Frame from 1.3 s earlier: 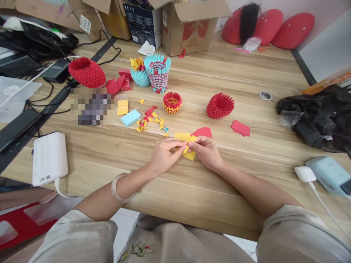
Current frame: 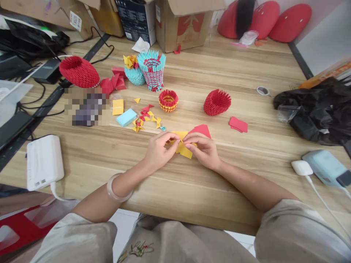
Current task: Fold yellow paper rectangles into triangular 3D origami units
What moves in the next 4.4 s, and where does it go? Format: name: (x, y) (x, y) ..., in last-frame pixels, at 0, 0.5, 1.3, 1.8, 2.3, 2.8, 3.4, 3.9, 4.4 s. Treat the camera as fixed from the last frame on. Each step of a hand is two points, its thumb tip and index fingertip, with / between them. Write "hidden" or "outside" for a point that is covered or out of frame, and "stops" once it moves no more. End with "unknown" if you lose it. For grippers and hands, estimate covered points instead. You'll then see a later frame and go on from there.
left hand: (178, 140)/(180, 142) (183, 144)/(183, 144) (183, 144)/(183, 144) (186, 144)/(181, 147) (188, 147)/(184, 142) (186, 144)/(182, 138) (183, 141)/(182, 144) stops
right hand: (187, 145)/(184, 147) (186, 144)/(185, 141) (187, 143)/(188, 142) (188, 142)/(188, 141) (186, 144)/(185, 141) (189, 142)/(183, 139) (187, 149)/(180, 147) (188, 148)/(179, 147) (184, 145)/(183, 142)

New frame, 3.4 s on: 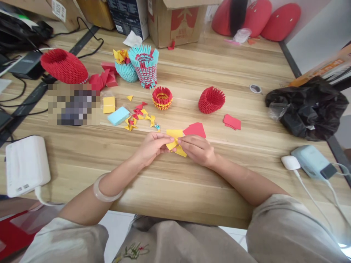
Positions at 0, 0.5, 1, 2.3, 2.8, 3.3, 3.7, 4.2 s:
small folded yellow paper: (172, 144) (172, 144) (176, 144) (176, 139) stops
right hand: (182, 148)/(174, 146) (182, 147)/(173, 147) (178, 144)/(177, 141) (182, 148)/(176, 147) (180, 143)/(180, 142) (181, 140)/(182, 141) (180, 141)/(183, 142) (181, 141)/(186, 139)

